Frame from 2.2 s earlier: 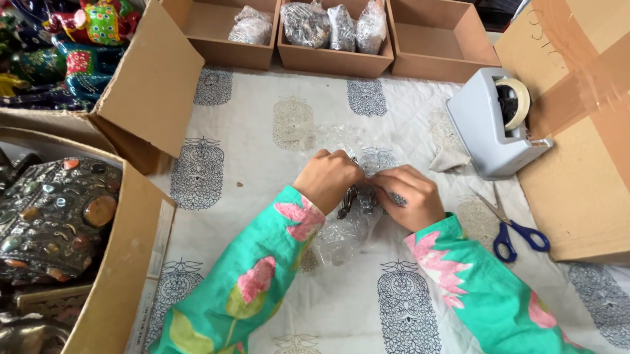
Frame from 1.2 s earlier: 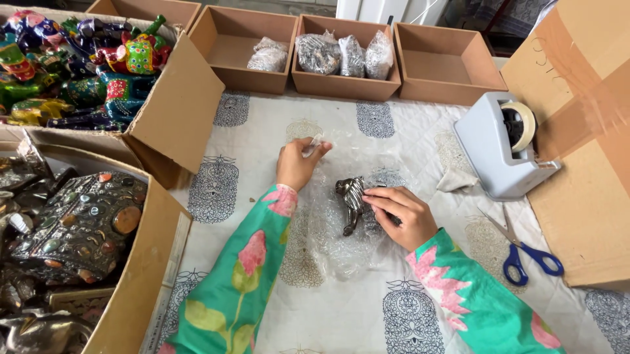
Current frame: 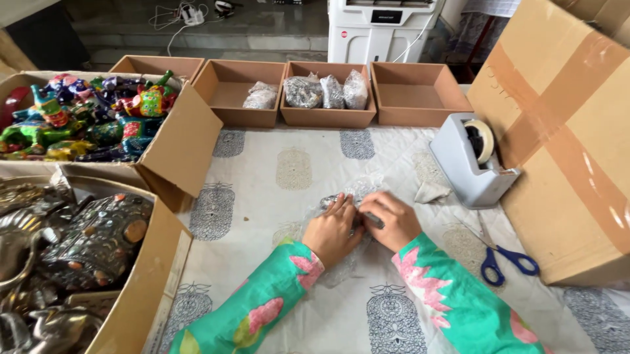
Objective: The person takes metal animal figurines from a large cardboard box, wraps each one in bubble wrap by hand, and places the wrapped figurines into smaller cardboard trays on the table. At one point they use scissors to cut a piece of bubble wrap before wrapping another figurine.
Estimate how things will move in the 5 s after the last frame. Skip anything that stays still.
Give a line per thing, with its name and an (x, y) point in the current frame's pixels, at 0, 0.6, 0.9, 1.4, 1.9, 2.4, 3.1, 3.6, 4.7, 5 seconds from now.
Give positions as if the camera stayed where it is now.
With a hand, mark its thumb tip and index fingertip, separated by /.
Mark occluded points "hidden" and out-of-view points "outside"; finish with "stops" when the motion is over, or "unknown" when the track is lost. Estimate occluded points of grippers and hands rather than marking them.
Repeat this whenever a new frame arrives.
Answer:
metal animal figurine: (345, 212) (341, 208) (340, 217) (341, 219) (344, 221) (346, 223) (340, 229) stops
clear bubble wrap sheet: (348, 226) (346, 213) (338, 227) (341, 223) (351, 226) (352, 227) (346, 228) (338, 222) (346, 226) (347, 224)
left hand: (358, 228)/(350, 205) (361, 232)/(354, 213) (303, 234)/(322, 224) (314, 261)/(309, 249) (354, 205)/(352, 194) (357, 212)/(360, 188) (353, 211)/(346, 197) (346, 180)/(343, 175) (337, 181)/(338, 175) (339, 175)/(319, 171)
right hand: (366, 218)/(363, 208) (376, 225)/(362, 209) (371, 236)/(356, 228) (370, 238)/(358, 232) (376, 231)/(365, 227) (356, 231)/(375, 225) (367, 239)/(358, 215) (364, 246)/(354, 221) (366, 240)/(359, 224) (366, 240)/(359, 224)

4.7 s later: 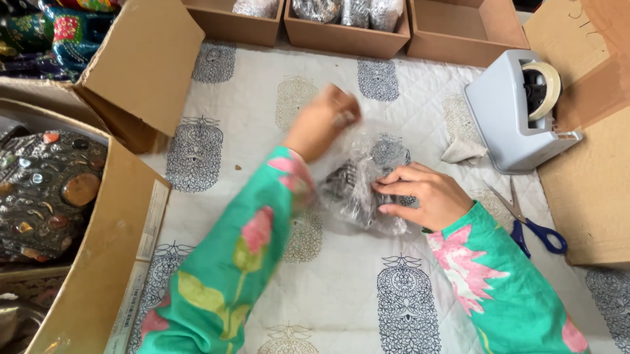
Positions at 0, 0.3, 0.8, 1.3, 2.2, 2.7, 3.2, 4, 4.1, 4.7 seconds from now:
metal animal figurine: (352, 190) (354, 189) (353, 193) (353, 193) (355, 201) (375, 201) (374, 202) (367, 213) stops
clear bubble wrap sheet: (360, 187) (360, 183) (356, 187) (356, 185) (363, 197) (380, 200) (378, 203) (369, 212) stops
left hand: (355, 129)/(357, 121) (356, 120)/(330, 110) (362, 148)/(350, 135) (375, 145)/(358, 140) (373, 187)/(380, 157) (353, 181)/(391, 162) (353, 183)/(394, 143) (359, 184)/(397, 154) (360, 189)/(397, 159) (373, 207)/(387, 194)
right hand: (385, 209)/(379, 188) (385, 209)/(378, 188) (384, 213)/(378, 195) (383, 217)/(379, 199) (382, 218)/(378, 201) (413, 187)/(409, 157) (403, 170)/(405, 165) (377, 216)/(387, 185) (378, 215)/(388, 184) (386, 212)/(387, 191)

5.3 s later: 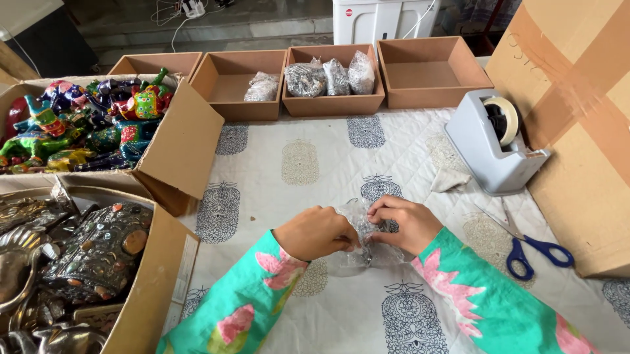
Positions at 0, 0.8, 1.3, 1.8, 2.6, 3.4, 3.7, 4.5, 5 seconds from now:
metal animal figurine: (360, 244) (357, 240) (357, 239) (357, 237) (356, 239) (366, 239) (371, 237) (364, 233) (348, 234)
clear bubble wrap sheet: (360, 240) (357, 238) (357, 236) (357, 234) (356, 239) (366, 241) (371, 238) (364, 233) (347, 229)
left hand: (350, 246)/(355, 246) (353, 219)/(366, 209) (357, 212)/(361, 188) (355, 216)/(364, 197) (363, 228)/(363, 221) (352, 232)/(357, 227) (355, 264)/(360, 235) (358, 258)/(353, 208) (355, 220)/(354, 185)
right hand: (374, 238)/(375, 223) (372, 268)/(376, 223) (372, 264)/(376, 220) (371, 264)/(375, 221) (371, 261)/(377, 221) (370, 258)/(378, 207) (371, 256)/(369, 219) (374, 250)/(375, 213) (368, 251)/(372, 223)

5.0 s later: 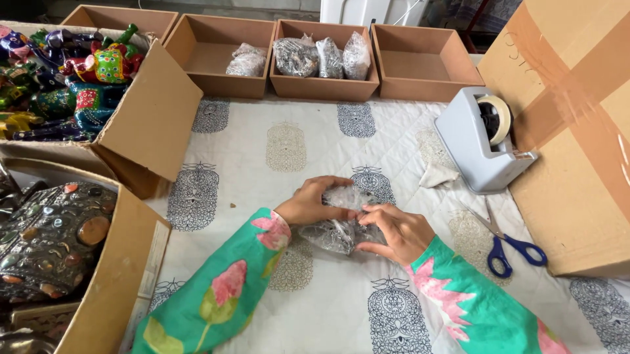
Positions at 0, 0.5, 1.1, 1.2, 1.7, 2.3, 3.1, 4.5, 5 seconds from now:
strip of clear tape: hidden hidden hidden hidden hidden (514, 137) (523, 155) (369, 191) (359, 198)
right hand: (361, 247)/(368, 218) (401, 193)/(407, 173) (510, 138)/(519, 135) (513, 134)/(524, 136) (510, 146)/(518, 146) (525, 140)/(534, 128) (530, 164)/(548, 165) (365, 201)/(394, 163) (367, 202)/(379, 179)

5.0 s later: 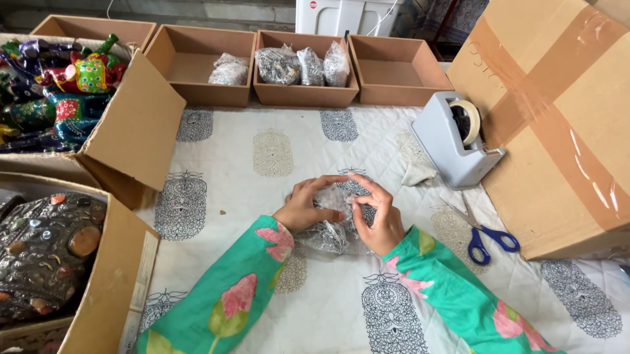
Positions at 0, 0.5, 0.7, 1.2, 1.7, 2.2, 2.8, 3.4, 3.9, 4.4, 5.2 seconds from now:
metal animal figurine: (329, 227) (329, 227) (330, 228) (331, 229) (329, 229) (330, 224) (330, 227) (348, 209) (342, 218) (345, 209) (350, 206)
clear bubble wrap sheet: (330, 224) (330, 225) (332, 225) (334, 226) (332, 226) (333, 222) (335, 224) (348, 209) (342, 218) (345, 209) (351, 208)
left hand: (342, 222)/(343, 181) (340, 221)/(343, 205) (340, 220)/(346, 207) (340, 221)/(342, 212) (341, 220)/(341, 212) (340, 218)/(343, 211) (340, 217)/(340, 209) (325, 190)/(329, 192) (327, 196)/(330, 193) (336, 198)/(327, 185) (337, 200)/(337, 188)
right hand: (355, 203)/(367, 180) (355, 205)/(368, 173) (369, 192)/(380, 175) (356, 202)/(371, 193) (356, 206)/(372, 204) (376, 205)/(383, 202) (361, 210)/(360, 199) (357, 226)/(353, 192) (357, 245)/(345, 194) (357, 230)/(352, 206) (405, 181)/(409, 160)

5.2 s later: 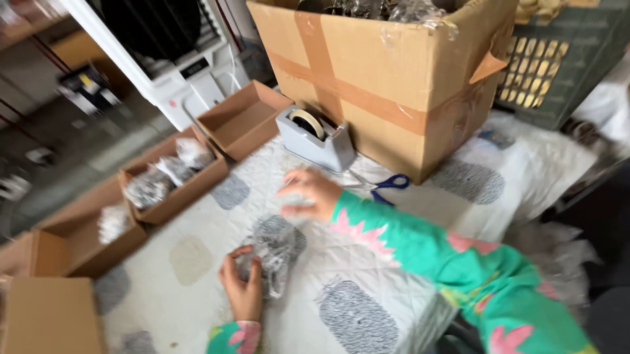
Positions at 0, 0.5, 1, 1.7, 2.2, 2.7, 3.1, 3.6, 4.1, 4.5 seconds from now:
strip of clear tape: hidden hidden hidden (327, 125) (333, 127) (342, 136) (348, 134) (272, 239) (267, 243) (272, 247)
right hand: (284, 215)/(279, 196) (341, 120)/(354, 125) (338, 131)/(349, 131) (332, 125)/(334, 124) (332, 121)/(341, 112) (346, 133)/(357, 130) (350, 137)/(358, 132) (275, 239)/(278, 228) (268, 246)/(274, 232) (274, 251)/(282, 236)

